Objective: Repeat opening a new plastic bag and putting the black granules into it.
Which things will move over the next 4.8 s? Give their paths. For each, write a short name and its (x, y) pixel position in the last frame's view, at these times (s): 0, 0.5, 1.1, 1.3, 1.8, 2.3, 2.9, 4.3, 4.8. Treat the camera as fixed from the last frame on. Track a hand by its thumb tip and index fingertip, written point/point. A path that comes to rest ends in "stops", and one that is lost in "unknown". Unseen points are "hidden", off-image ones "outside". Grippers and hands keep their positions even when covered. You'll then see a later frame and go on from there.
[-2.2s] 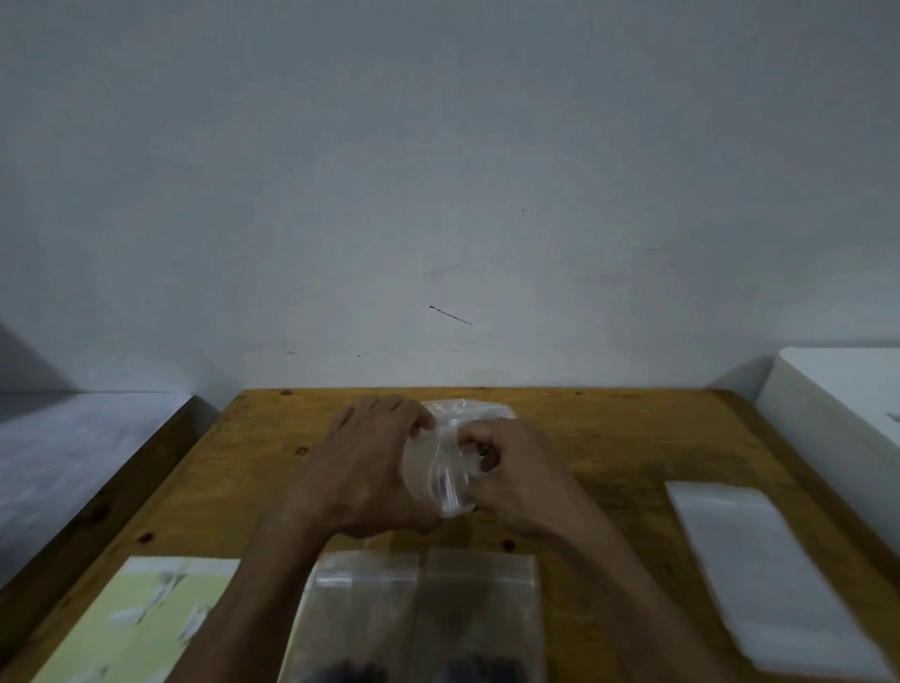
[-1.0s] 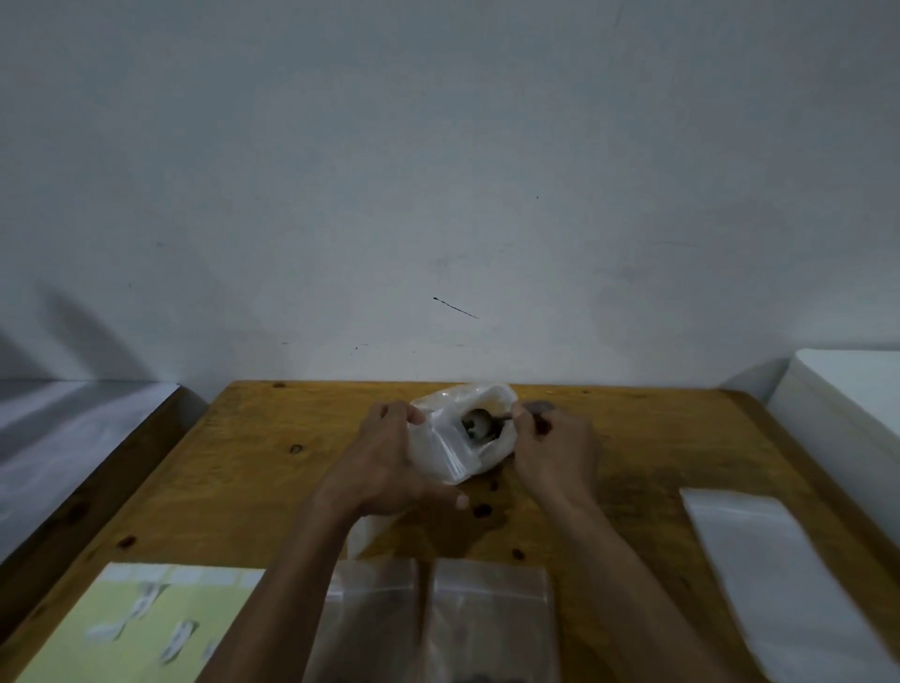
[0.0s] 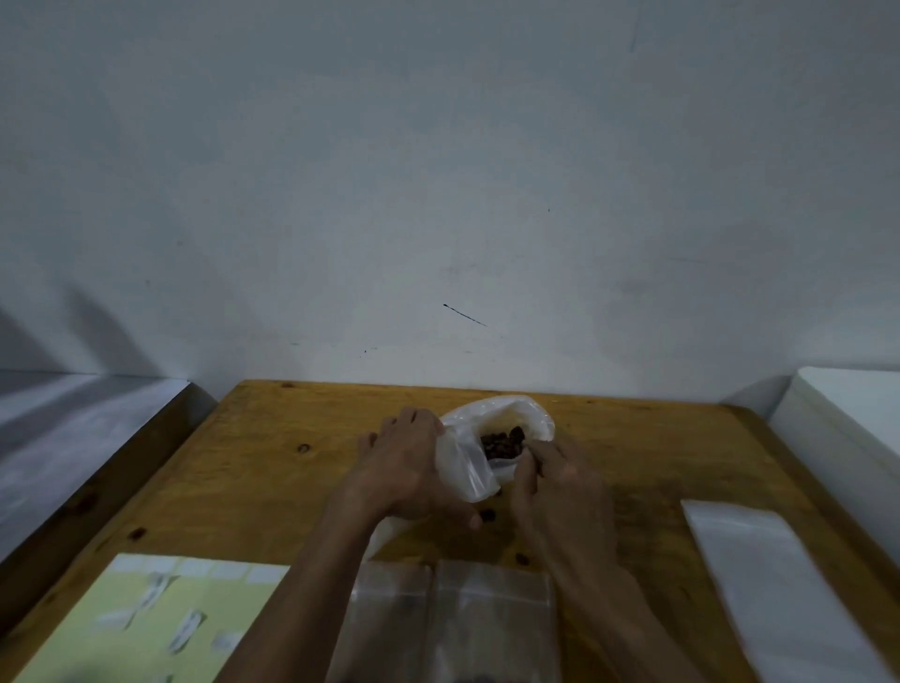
clear zip pouch: (450, 472) (432, 448) (440, 440) (432, 435) (424, 441) (435, 439) (428, 439) (425, 435) (461, 424)
metal spoon: (523, 449) (546, 439) (507, 410) (551, 406) (529, 452) (546, 400) (545, 441) (549, 411) hidden
left hand: (481, 518)/(444, 426) (475, 492)/(431, 403) (484, 465)/(439, 385) (473, 467)/(427, 383) (462, 481)/(423, 392) (475, 476)/(433, 392) (472, 476)/(427, 393) (478, 458)/(413, 379) (513, 451)/(438, 357)
right hand: (526, 458)/(523, 447) (575, 435)/(561, 443) (536, 408)/(521, 398) (576, 405)/(561, 397) (546, 448)/(536, 457) (579, 391)/(565, 408) (552, 440)/(546, 431) (575, 418)/(559, 410) (490, 402)/(493, 405)

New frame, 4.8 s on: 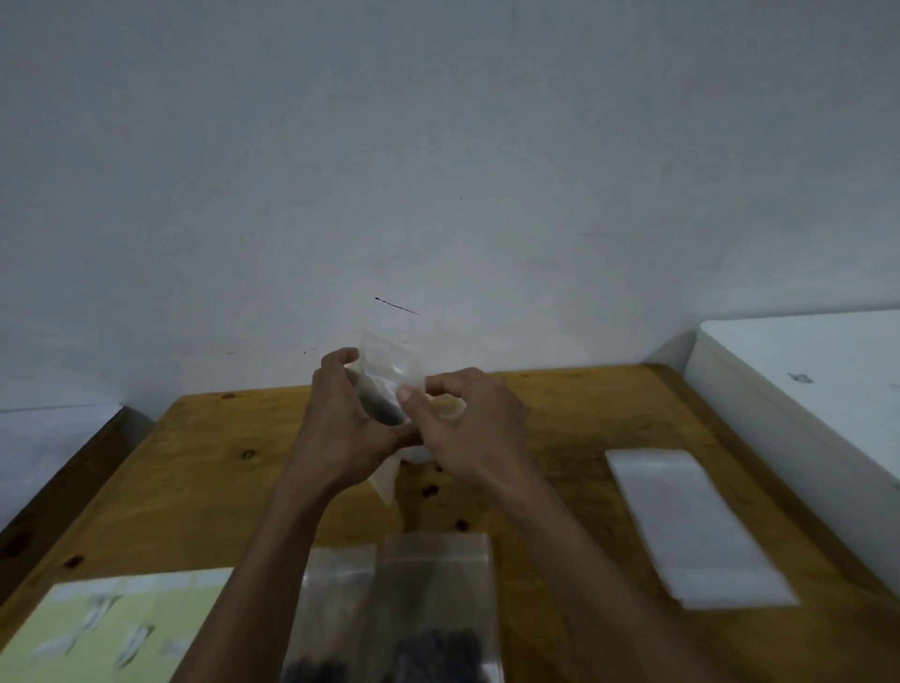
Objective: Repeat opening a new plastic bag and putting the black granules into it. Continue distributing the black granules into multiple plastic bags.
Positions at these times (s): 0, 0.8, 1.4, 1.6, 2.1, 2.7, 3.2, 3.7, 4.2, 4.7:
clear zip pouch: (385, 404) (386, 457) (373, 514) (354, 585) outside (317, 638) stops
clear zip pouch: (692, 527) (692, 527) (692, 527) (692, 527) (692, 527) (692, 527) (680, 523) (713, 490) (552, 486) (378, 426)
left hand: (436, 423)/(361, 346) (362, 393)/(370, 394) (336, 432)/(336, 452) (306, 455)/(332, 483) (290, 552)/(266, 574) (414, 456)/(398, 445) (649, 502)/(605, 462) (660, 491)/(612, 457) (526, 428)/(519, 453) (391, 366)/(364, 423)
right hand: (406, 379)/(415, 383) (388, 394)/(390, 385) (395, 428)/(403, 438) (389, 451)/(390, 467) (325, 563)/(365, 558) (498, 454)/(514, 454) (659, 496)/(702, 482) (708, 450)/(722, 460) (572, 422)/(573, 409) (381, 415)/(389, 396)

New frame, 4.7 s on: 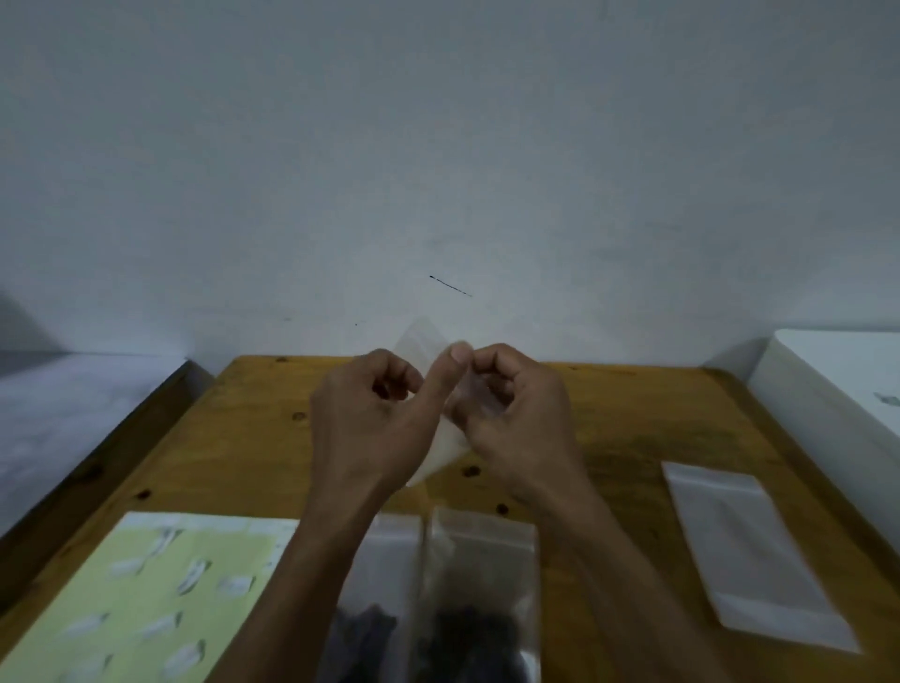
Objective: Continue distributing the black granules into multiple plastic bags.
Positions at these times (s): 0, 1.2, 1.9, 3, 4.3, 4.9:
clear zip pouch: (439, 401) (466, 411) (448, 410) (416, 433) (396, 401) (374, 391)
metal spoon: hidden hidden hidden (504, 415) (500, 412) (520, 387)
left hand: (457, 343)/(422, 398) (435, 383)/(411, 419) (485, 469)/(461, 356) (445, 483)/(423, 390) (437, 434)/(407, 360) (419, 417)/(384, 343)
right hand: (438, 392)/(447, 374) (496, 376)/(492, 383) (463, 437)/(449, 393) (520, 399)/(504, 414) (520, 398)/(501, 412) (558, 381)/(546, 382)

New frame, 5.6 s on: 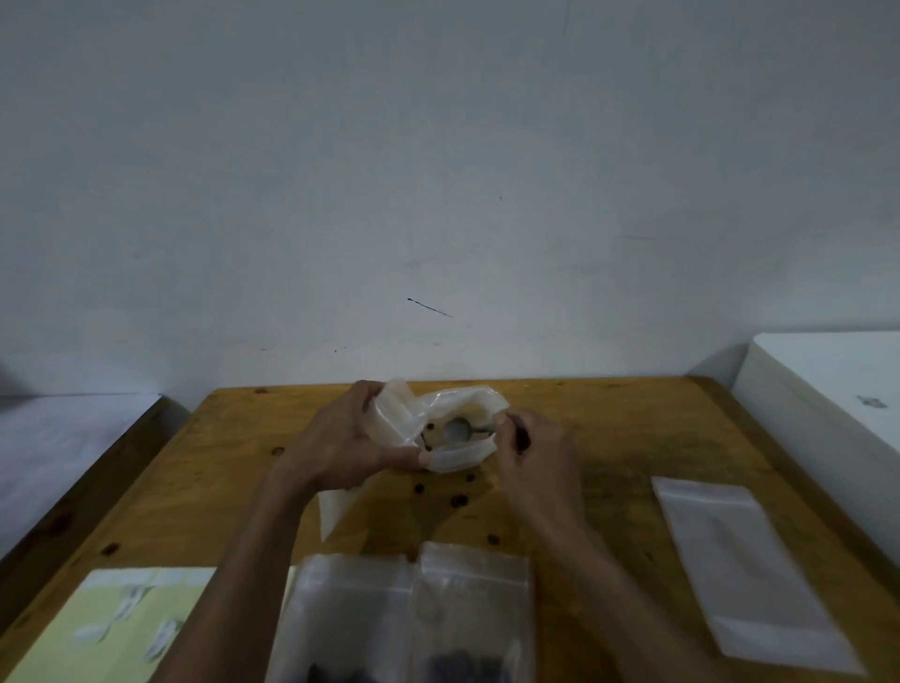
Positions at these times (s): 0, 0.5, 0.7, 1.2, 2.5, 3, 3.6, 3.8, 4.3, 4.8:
clear zip pouch: (380, 434) (383, 434) (388, 433) (383, 422) (440, 464) (476, 499) (508, 604) (494, 622) outside (478, 645)
metal spoon: (488, 431) (498, 427) (515, 401) (499, 366) hidden hidden hidden hidden (486, 436) (486, 436)
left hand: (433, 457)/(393, 387) (434, 460)/(395, 384) (437, 457)/(396, 383) (438, 429)/(382, 365) (425, 389)/(426, 394) (395, 396)/(413, 416) (456, 477)/(451, 509) (443, 493)/(437, 517) (447, 547)/(414, 521) (639, 502)/(611, 501)
right hand: (501, 415)/(488, 428) (535, 416)/(521, 424) (557, 388)/(540, 399) (533, 356)/(519, 352) (441, 399)/(445, 392) (508, 399)/(497, 400) (535, 464)/(517, 485) (526, 489)/(532, 506) (511, 563)/(525, 549) (698, 488)/(751, 482)

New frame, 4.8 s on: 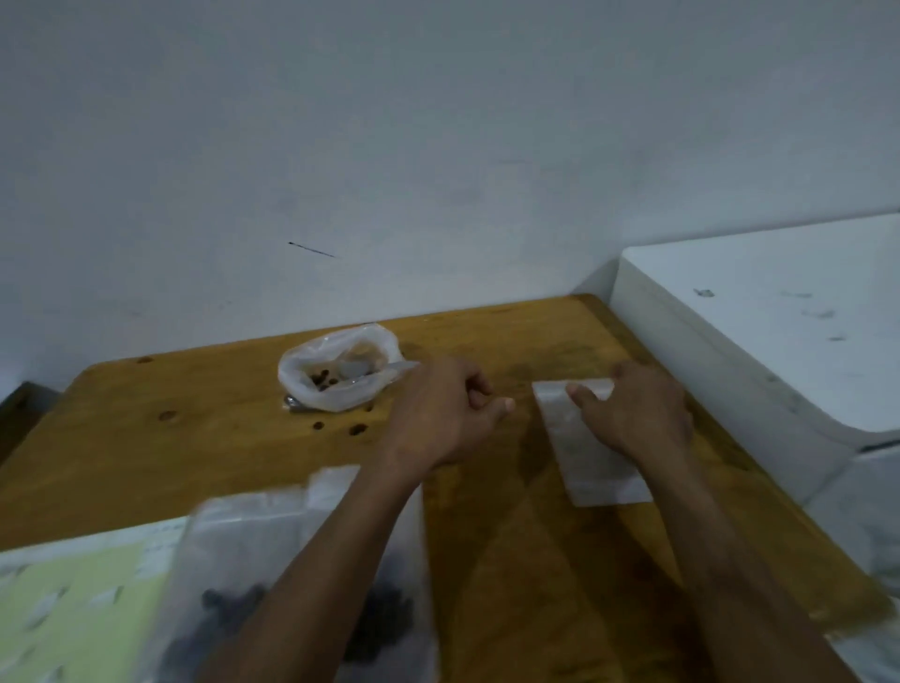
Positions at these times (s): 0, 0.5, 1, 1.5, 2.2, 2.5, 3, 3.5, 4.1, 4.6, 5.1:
clear zip pouch: (593, 442) (605, 440) (498, 384) (239, 354) (262, 358) (287, 340) (280, 381) (251, 363) (272, 386) (278, 386) (272, 395)
metal spoon: (380, 366) (380, 366) hidden hidden hidden hidden hidden hidden (388, 357) (385, 351) (375, 322)
white plastic bag of black granules: (340, 368) (340, 368) (340, 368) (340, 368) (340, 368) (340, 368) (340, 368) (340, 368) (340, 368) (340, 368) (339, 341)
left hand: (509, 395)/(487, 399) (571, 411)/(547, 385) (464, 324)/(470, 341) (297, 295)/(303, 337) (295, 304)/(307, 352) (297, 323)/(300, 368) (285, 339)/(256, 371) (324, 421)/(304, 309) (333, 436)/(300, 351) (336, 428)/(301, 354) (329, 437)/(292, 367)
right hand: (568, 381)/(614, 371) (586, 381)/(614, 363) (520, 322)/(518, 316) (284, 358)/(297, 326) (307, 328)/(298, 344) (338, 315)/(337, 334) (357, 353)/(312, 333) (317, 366)/(294, 334) (396, 354)/(401, 348) (396, 335)/(393, 332) (374, 321)/(366, 314)

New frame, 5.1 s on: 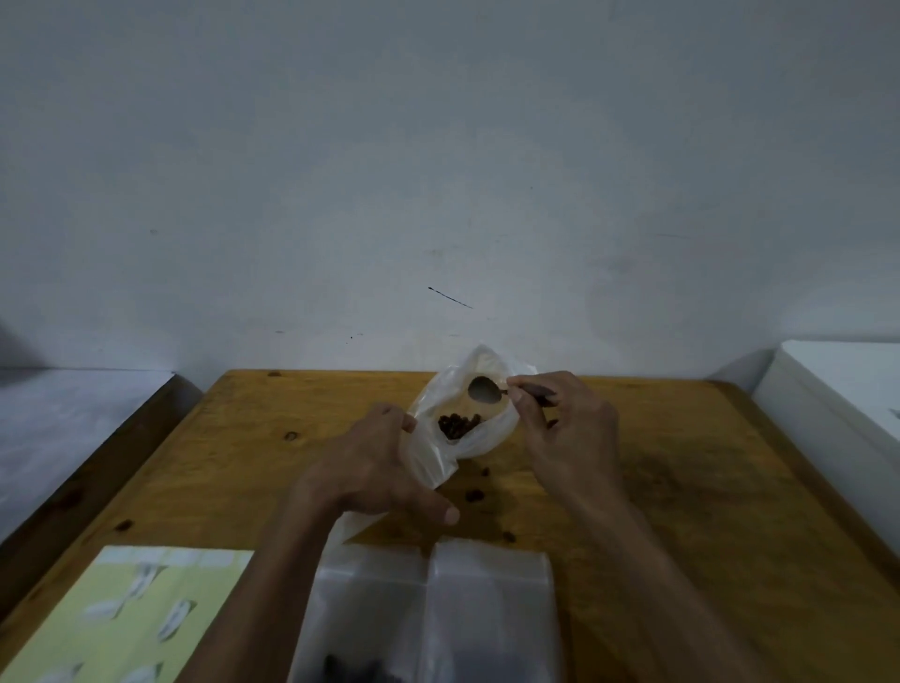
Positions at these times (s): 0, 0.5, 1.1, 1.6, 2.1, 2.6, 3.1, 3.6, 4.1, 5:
clear zip pouch: (416, 460) (423, 474) (431, 469) (436, 469) (432, 462) (440, 461) (445, 459) (458, 452) (441, 454) (434, 455)
metal spoon: (512, 390) (539, 450) (528, 471) (517, 464) (536, 452) (526, 435) (539, 454) (534, 471) (520, 467) (556, 435)
white plastic bag of black granules: (472, 404) (491, 436) (504, 438) stops
left hand: (457, 512)/(417, 419) (467, 531)/(429, 429) (476, 520)/(437, 424) (476, 523)/(449, 427) (480, 506)/(440, 422) (488, 499)/(445, 419) (493, 504)/(453, 417) (503, 505)/(473, 410) (487, 511)/(453, 411) (478, 500)/(442, 414)
right hand: (518, 392)/(510, 384) (547, 445)/(541, 429) (541, 462)/(529, 463) (517, 452)/(509, 458) (560, 448)/(559, 445) (535, 422)/(519, 434) (551, 448)/(533, 456) (540, 460)/(530, 464) (533, 463)/(528, 459) (581, 431)/(575, 425)

